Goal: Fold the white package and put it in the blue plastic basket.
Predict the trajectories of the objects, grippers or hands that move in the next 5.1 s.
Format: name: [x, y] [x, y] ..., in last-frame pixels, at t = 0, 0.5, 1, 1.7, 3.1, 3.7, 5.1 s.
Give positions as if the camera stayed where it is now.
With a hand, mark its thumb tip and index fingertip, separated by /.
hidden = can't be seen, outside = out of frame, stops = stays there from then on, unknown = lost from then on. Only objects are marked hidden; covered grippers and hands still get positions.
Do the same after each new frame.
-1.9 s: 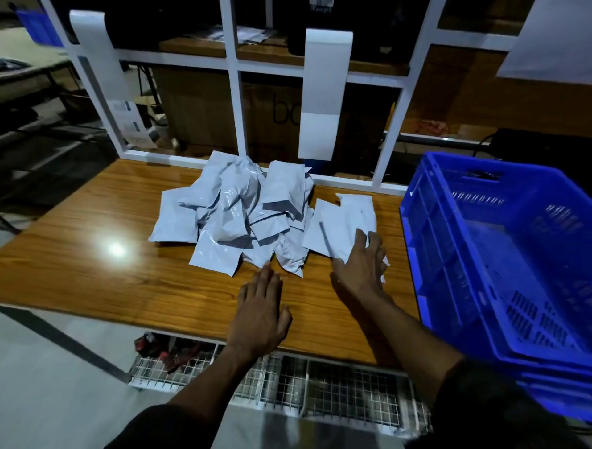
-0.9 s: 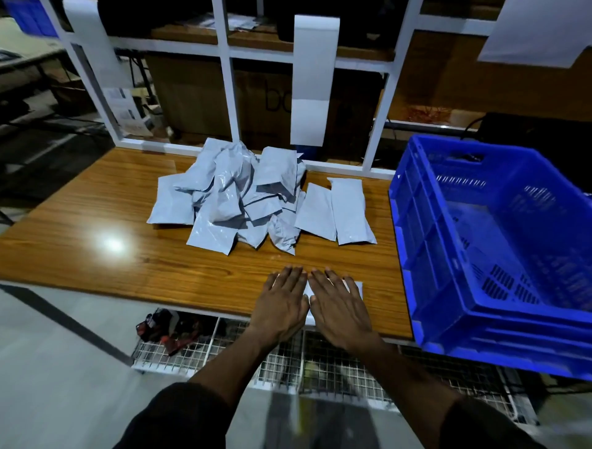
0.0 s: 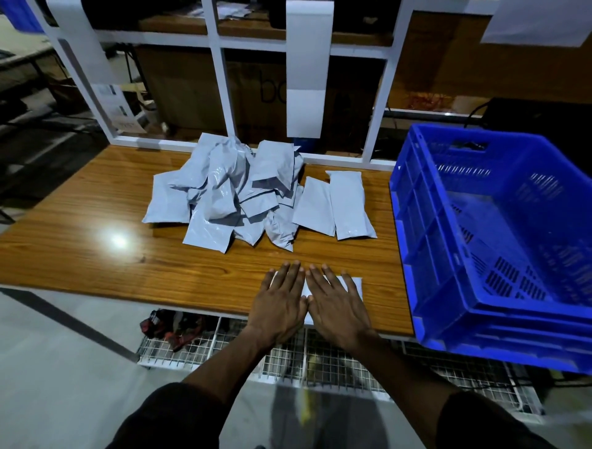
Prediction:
white plastic mailer package: [316, 299] [314, 290] [315, 292] [316, 293] [309, 280] [314, 283] [315, 285]
left hand: [306, 295]/[300, 266] [303, 283]/[299, 260] [305, 293]/[300, 268] [303, 295]/[290, 263] [291, 291]/[286, 256] [303, 282]/[299, 260] [307, 289]/[303, 260]
right hand: [311, 297]/[312, 276] [309, 284]/[308, 267] [313, 295]/[315, 272] [322, 318]/[320, 291] [325, 269]/[318, 274] [308, 289]/[311, 274] [319, 297]/[321, 270]

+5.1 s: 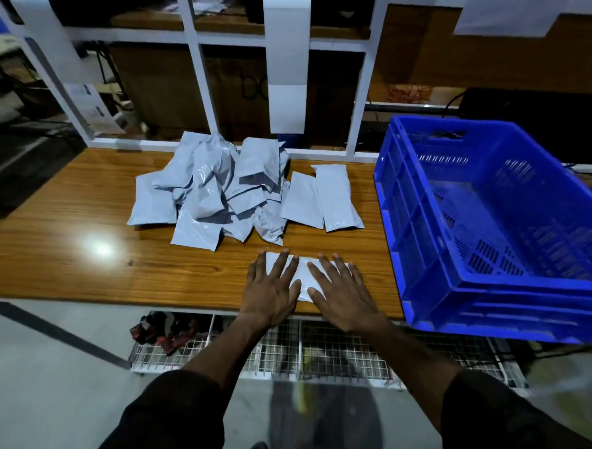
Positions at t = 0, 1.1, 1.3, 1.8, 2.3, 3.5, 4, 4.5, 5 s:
white plastic mailer package: [306, 278] [292, 240] [332, 196] [497, 134] [423, 215] hidden hidden hidden hidden
long white plastic mailer package: [336, 197] [336, 197] [336, 197] [336, 197] [336, 197] [336, 197] [335, 193] [333, 192] [302, 255]
left hand: [298, 281]/[294, 254] [276, 259]/[253, 225] [306, 274]/[292, 246] [343, 278]/[332, 259] [345, 284]/[334, 272] [316, 282]/[311, 269] [276, 275]/[267, 259] [275, 278]/[266, 260] [270, 267]/[252, 243]
right hand: [311, 289]/[312, 262] [312, 276]/[304, 265] [348, 216]/[332, 196] [507, 146]/[499, 121] [424, 217]/[421, 193] [412, 127]/[409, 123] [321, 216]/[329, 196] [330, 216]/[336, 192] [340, 280]/[330, 248]

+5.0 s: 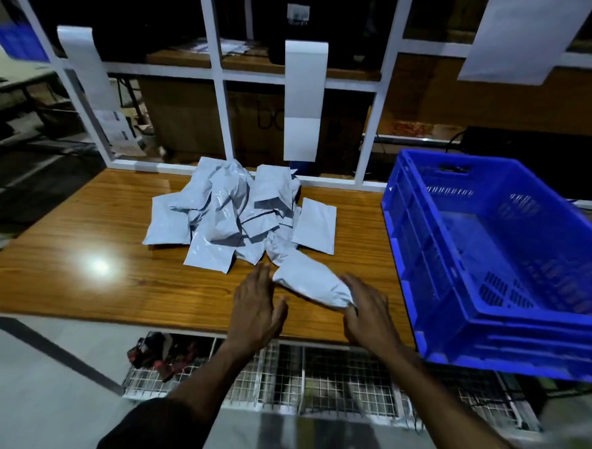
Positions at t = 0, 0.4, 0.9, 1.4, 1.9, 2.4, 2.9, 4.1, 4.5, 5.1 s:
long white plastic mailer package: [313, 280] [319, 306] [324, 311] [321, 312] [321, 313] [320, 314] [319, 315] [316, 308] [316, 308] [322, 309]
left hand: [283, 292]/[265, 267] [305, 296]/[297, 280] [305, 308]/[300, 292] [311, 306]/[303, 284] [312, 308]/[302, 286] [313, 309]/[303, 286] [316, 309]/[304, 285] [301, 302]/[294, 287] [302, 302]/[296, 284] [294, 303]/[287, 288]
right hand: [353, 307]/[343, 274] [359, 312]/[330, 289] [320, 301]/[312, 283] [319, 305]/[317, 289] [318, 308]/[317, 292] [318, 307]/[315, 291] [318, 308]/[314, 295] [326, 306]/[324, 284] [326, 304]/[327, 283] [304, 305]/[302, 297]

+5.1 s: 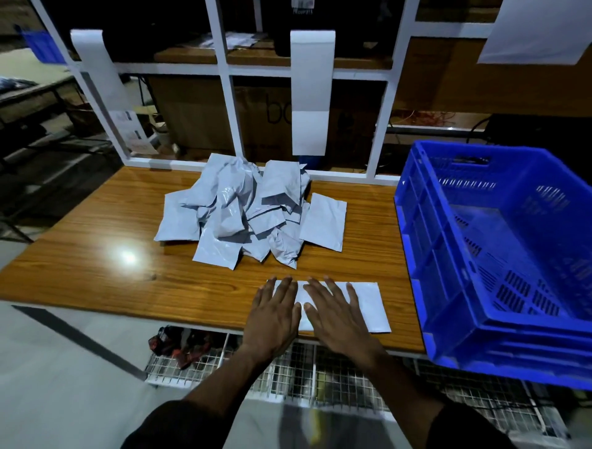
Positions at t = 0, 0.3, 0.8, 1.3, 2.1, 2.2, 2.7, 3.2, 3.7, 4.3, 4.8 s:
long white plastic mailer package: [328, 306] [323, 306] [323, 307] [323, 309] [321, 307] [321, 306] [319, 290] [299, 269] [358, 246] [549, 168] [485, 246]
left hand: [298, 301]/[293, 285] [298, 303]/[294, 282] [322, 312]/[314, 296] [303, 306]/[294, 283] [310, 308]/[306, 284] [309, 306]/[305, 283] [292, 315]/[297, 286] [287, 285]/[286, 252] [311, 304]/[297, 272] [346, 304]/[332, 284] [374, 302]/[360, 286]
right hand: [308, 303]/[307, 294] [336, 307]/[334, 283] [337, 304]/[336, 280] [315, 309]/[313, 283] [332, 316]/[337, 288] [324, 322]/[330, 292] [330, 303]/[325, 294] [327, 300]/[321, 293] [371, 246]/[351, 232] [540, 162]/[530, 145] [485, 240]/[478, 234]

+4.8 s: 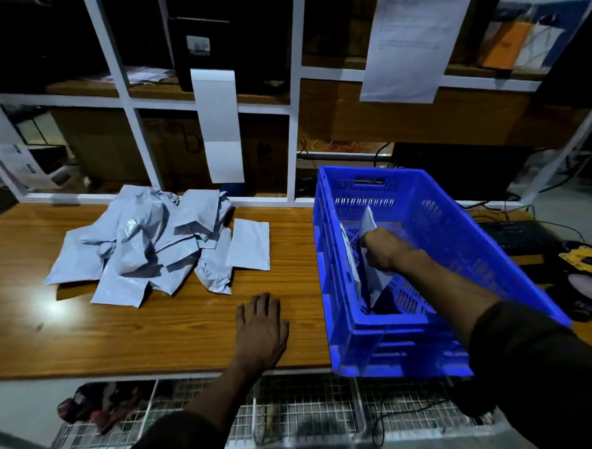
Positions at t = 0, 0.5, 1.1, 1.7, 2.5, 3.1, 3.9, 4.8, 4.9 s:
long white plastic mailer package: [373, 256] [358, 257] [353, 271] hidden hidden hidden hidden hidden hidden
crumpled white plastic mailer package: [215, 265] [215, 265] [215, 265] [222, 260] [228, 292] [239, 314] [238, 321] stops
left hand: [286, 322]/[275, 307] [284, 321]/[275, 306] [239, 328]/[233, 323] [181, 322]/[171, 301] [182, 325]/[172, 305] [207, 318]/[203, 294] [212, 330]/[206, 299] [217, 328]/[207, 301] [206, 318]/[202, 299]
right hand: [376, 251]/[372, 246] [349, 248]/[354, 237] [283, 176]/[282, 172] [192, 287]/[205, 265] [215, 299]/[235, 298] [232, 324]/[222, 294] [225, 329]/[234, 299] [226, 329]/[234, 301] [223, 324]/[234, 297]

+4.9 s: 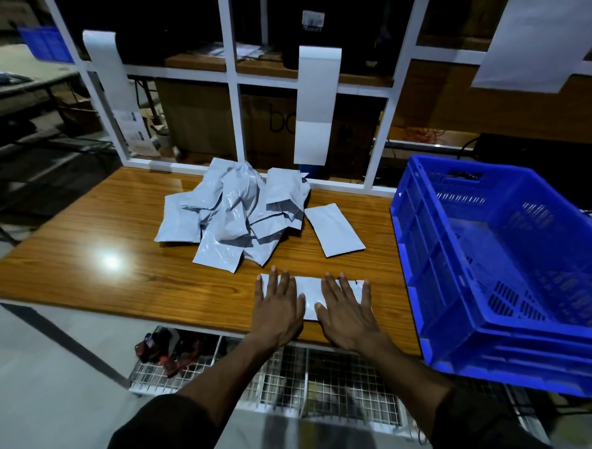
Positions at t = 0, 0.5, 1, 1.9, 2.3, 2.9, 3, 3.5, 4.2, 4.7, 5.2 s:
crumpled white plastic mailer package: [312, 297] [314, 300] [329, 305] [318, 299] [320, 298] [316, 297] [314, 295] [311, 293] [321, 299] [312, 303] [311, 302]
left hand: [302, 292]/[292, 273] [295, 297]/[294, 277] [328, 298]/[321, 278] [313, 296]/[306, 273] [318, 298]/[306, 272] [309, 297]/[304, 274] [307, 295]/[303, 272] [291, 317]/[297, 288] [300, 293]/[295, 263] [297, 302]/[288, 293] [308, 303]/[302, 278]
right hand: [317, 300]/[323, 276] [300, 303]/[302, 285] [334, 298]/[335, 278] [318, 298]/[317, 279] [337, 304]/[339, 279] [318, 320]/[317, 291] [323, 326]/[322, 307] [332, 339]/[309, 327] [346, 280]/[330, 281] [315, 308]/[309, 294] [313, 315]/[311, 294]

